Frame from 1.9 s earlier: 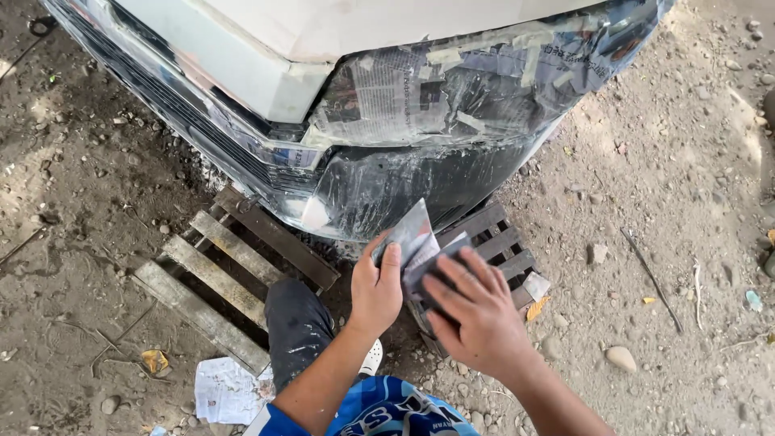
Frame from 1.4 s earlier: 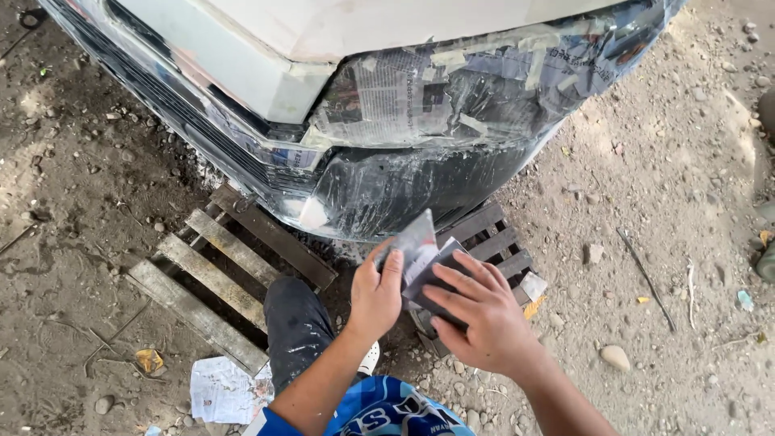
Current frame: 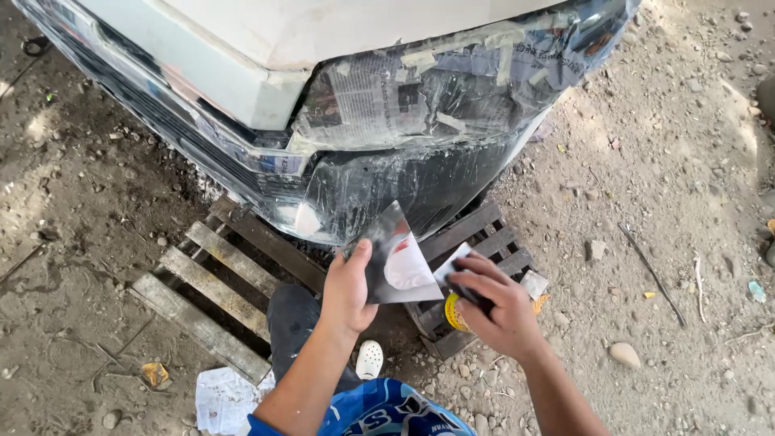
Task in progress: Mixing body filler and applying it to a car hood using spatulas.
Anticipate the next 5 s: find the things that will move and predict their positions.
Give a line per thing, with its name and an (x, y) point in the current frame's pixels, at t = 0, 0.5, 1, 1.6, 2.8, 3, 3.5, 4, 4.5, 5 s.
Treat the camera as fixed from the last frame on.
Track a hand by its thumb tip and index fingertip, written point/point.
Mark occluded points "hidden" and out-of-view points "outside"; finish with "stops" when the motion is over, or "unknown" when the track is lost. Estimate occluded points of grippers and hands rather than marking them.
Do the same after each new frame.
metal spatula loaded with pink filler: (398, 260) (396, 258) (399, 257) (425, 251) (398, 254) (402, 257) (400, 268) (423, 247) (400, 258) (403, 246)
dark metal spatula: (460, 272) (440, 283) (432, 281) (448, 257) (447, 268) (443, 279) (442, 293) (434, 274) (444, 280) (433, 274)
left hand: (365, 243)/(377, 239) (382, 254)/(384, 241) (383, 255)/(384, 243) (419, 271)/(422, 245) (381, 252)/(380, 239) (388, 256)/(389, 244) (369, 251)/(381, 244) (411, 260)/(417, 237) (369, 240)/(382, 235) (386, 251)/(383, 238)
right hand: (459, 305)/(450, 281) (433, 318)/(425, 293) (438, 317)/(429, 291) (441, 298)/(433, 270) (434, 312)/(427, 286) (436, 314)/(429, 289) (445, 312)/(434, 280) (421, 323)/(412, 297) (455, 312)/(442, 279) (432, 313)/(426, 285)

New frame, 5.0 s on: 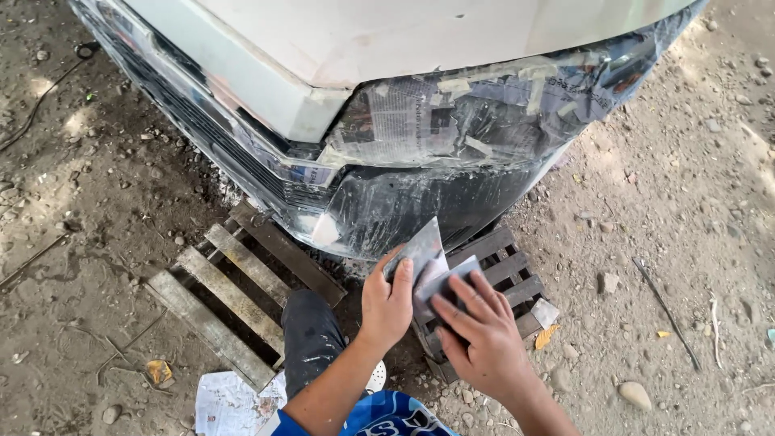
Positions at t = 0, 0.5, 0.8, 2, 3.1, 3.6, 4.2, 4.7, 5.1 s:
metal spatula loaded with pink filler: (421, 257) (419, 257) (412, 268) (412, 261) (417, 246) (427, 286) (423, 266) (409, 277) (417, 259)
dark metal spatula: (451, 286) (450, 280) (455, 291) (450, 286) (467, 267) (462, 309) (439, 296) (473, 297) (448, 285)
left hand: (404, 260)/(402, 248) (405, 260)/(406, 246) (390, 248)/(399, 241) (388, 257)/(400, 253) (391, 251)/(394, 238) (397, 261)/(408, 255) (410, 278)/(415, 255) (383, 256)/(392, 250) (399, 262)/(399, 249)
right hand: (447, 325)/(443, 296) (446, 324)/(440, 296) (461, 317)/(450, 284) (451, 328)/(442, 303) (446, 318)/(443, 291) (472, 337)/(464, 302) (434, 341)/(422, 319) (475, 329)/(465, 303) (448, 328)/(438, 302)

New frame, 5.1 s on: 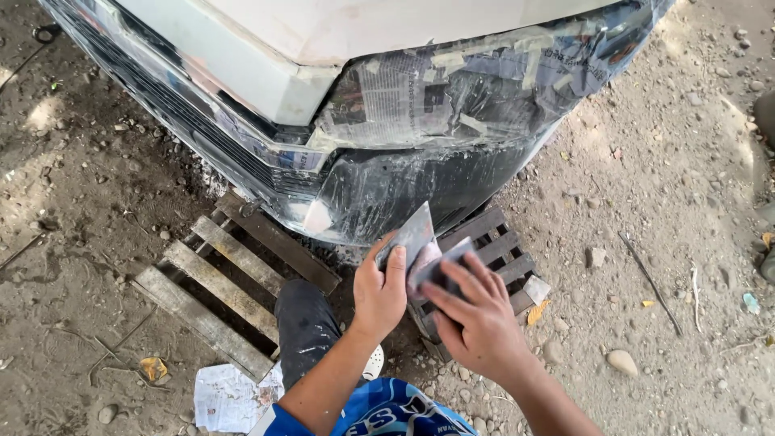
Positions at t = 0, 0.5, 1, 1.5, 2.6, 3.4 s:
metal spatula loaded with pink filler: (412, 245) (415, 248) (409, 258) (433, 273) (422, 276) (435, 269)
dark metal spatula: (444, 270) (443, 267) (450, 312) (483, 266) (504, 259) (496, 262)
left hand: (394, 249)/(393, 235) (403, 256)/(402, 245) (379, 240)/(393, 235) (405, 261)/(418, 253) (398, 253)/(411, 251) (419, 266)/(421, 253)
right hand: (445, 313)/(435, 287) (443, 311)/(437, 284) (457, 324)/(442, 298) (515, 292)/(494, 245) (525, 270)/(517, 235) (496, 279)/(483, 249)

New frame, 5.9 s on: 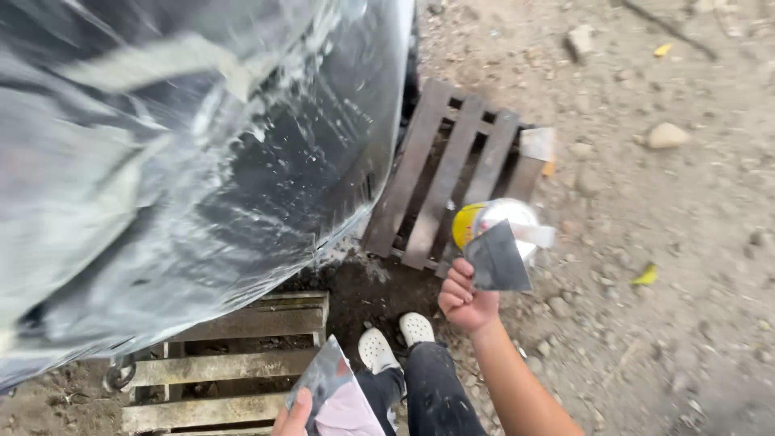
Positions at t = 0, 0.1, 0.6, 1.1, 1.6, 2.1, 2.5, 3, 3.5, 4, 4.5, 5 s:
metal spatula loaded with pink filler: hidden (339, 392) outside outside outside outside outside outside outside (299, 433) outside (300, 434)
dark metal spatula: (496, 258) (533, 286) (500, 313) (534, 357) (528, 258) (475, 350) (525, 349) outside outside outside outside outside
right hand: (474, 256)/(471, 271) (502, 287)/(499, 304) (539, 319)/(521, 322) (537, 336)/(533, 332) (574, 263)/(565, 242) (484, 328)/(476, 300) (555, 385)/(528, 320) outside outside outside outside outside

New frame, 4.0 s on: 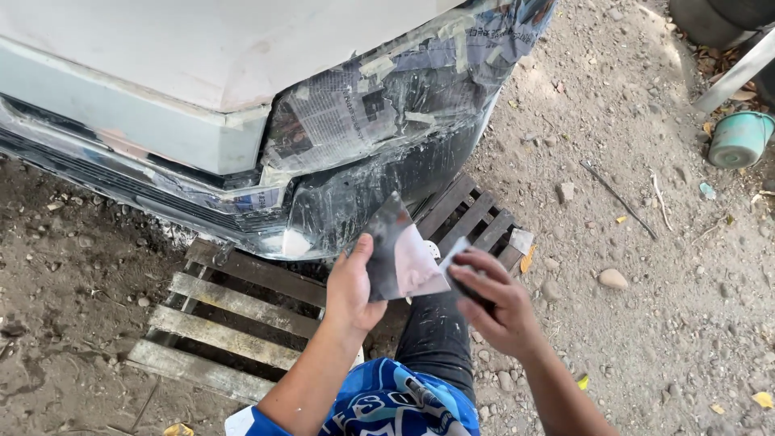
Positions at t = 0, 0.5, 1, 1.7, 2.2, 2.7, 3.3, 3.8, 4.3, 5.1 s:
metal spatula loaded with pink filler: (401, 254) (393, 246) (395, 262) (397, 260) (396, 247) (403, 258) (387, 247) (383, 253) (379, 263) (402, 272)
dark metal spatula: (464, 270) (440, 274) (442, 290) (433, 275) (426, 259) (446, 284) (433, 269) (421, 260) (435, 281) (439, 288)
left hand: (365, 239)/(377, 232) (377, 248)/(376, 237) (358, 244)/(368, 236) (365, 244)/(379, 236) (381, 261)/(386, 238) (367, 240)/(379, 236) (370, 247)/(373, 230) (370, 254)/(372, 239) (345, 246)/(357, 240) (372, 248)/(386, 238)
right hand: (463, 303)/(453, 272) (428, 318)/(421, 288) (441, 307)/(428, 279) (443, 319)/(430, 284) (411, 307)/(401, 277) (450, 314)/(437, 279) (422, 313)/(411, 285) (416, 306)/(407, 280) (438, 306)/(423, 278) (441, 328)/(428, 296)

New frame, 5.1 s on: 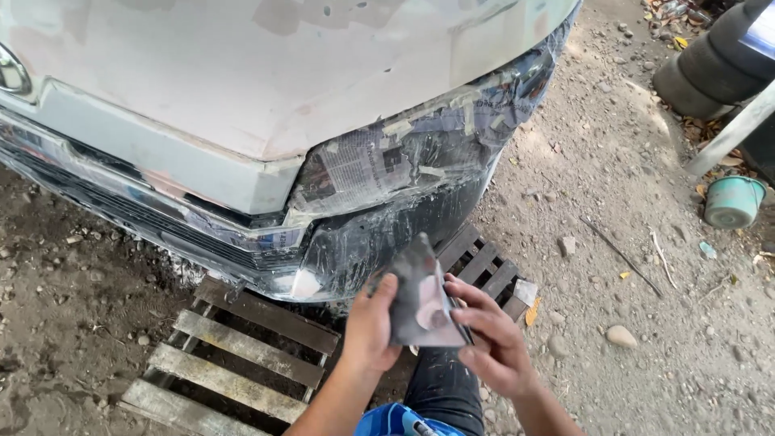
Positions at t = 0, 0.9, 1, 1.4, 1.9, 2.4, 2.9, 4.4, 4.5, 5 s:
metal spatula loaded with pink filler: (419, 299) (407, 299) (397, 299) (412, 282) (408, 299) (402, 281) (406, 296) (348, 258) (355, 267) (393, 264)
dark metal spatula: (458, 312) (452, 317) (457, 308) (435, 309) (468, 307) (445, 307) (474, 296) (452, 318) (472, 295) (521, 160)
left hand: (391, 276)/(404, 267) (377, 279)/(389, 275) (371, 279)/(383, 277) (397, 295)/(402, 271) (374, 279)/(385, 272) (387, 282)/(391, 269) (382, 287)/(392, 279) (312, 254)/(316, 243) (322, 255)/(326, 247) (361, 240)/(364, 251)
right hand: (460, 351)/(448, 320) (457, 348)/(443, 319) (461, 336)/(447, 310) (426, 361)/(411, 333) (469, 346)/(457, 314) (442, 353)/(427, 325) (464, 329)/(455, 300) (477, 323)/(460, 298) (507, 302)/(485, 272) (533, 177)/(529, 153)

